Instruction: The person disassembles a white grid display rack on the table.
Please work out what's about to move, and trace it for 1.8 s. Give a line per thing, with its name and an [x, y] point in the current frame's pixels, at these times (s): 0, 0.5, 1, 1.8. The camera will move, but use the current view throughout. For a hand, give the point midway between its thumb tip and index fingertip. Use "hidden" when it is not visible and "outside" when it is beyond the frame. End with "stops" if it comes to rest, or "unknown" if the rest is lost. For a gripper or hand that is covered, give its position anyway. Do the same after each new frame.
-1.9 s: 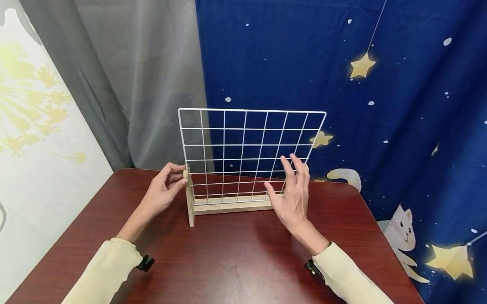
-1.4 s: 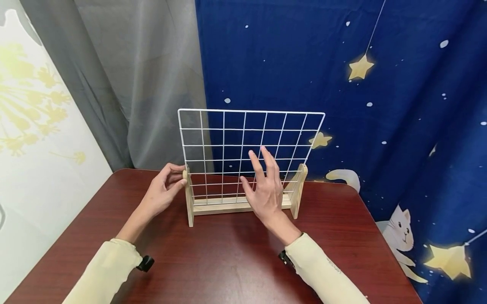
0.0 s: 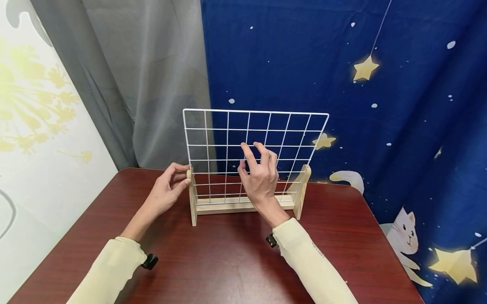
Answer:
white wire grid panel: [252, 160] [254, 150] [251, 146] [250, 127]
right hand: [240, 151] [241, 140] [239, 134] [239, 113]

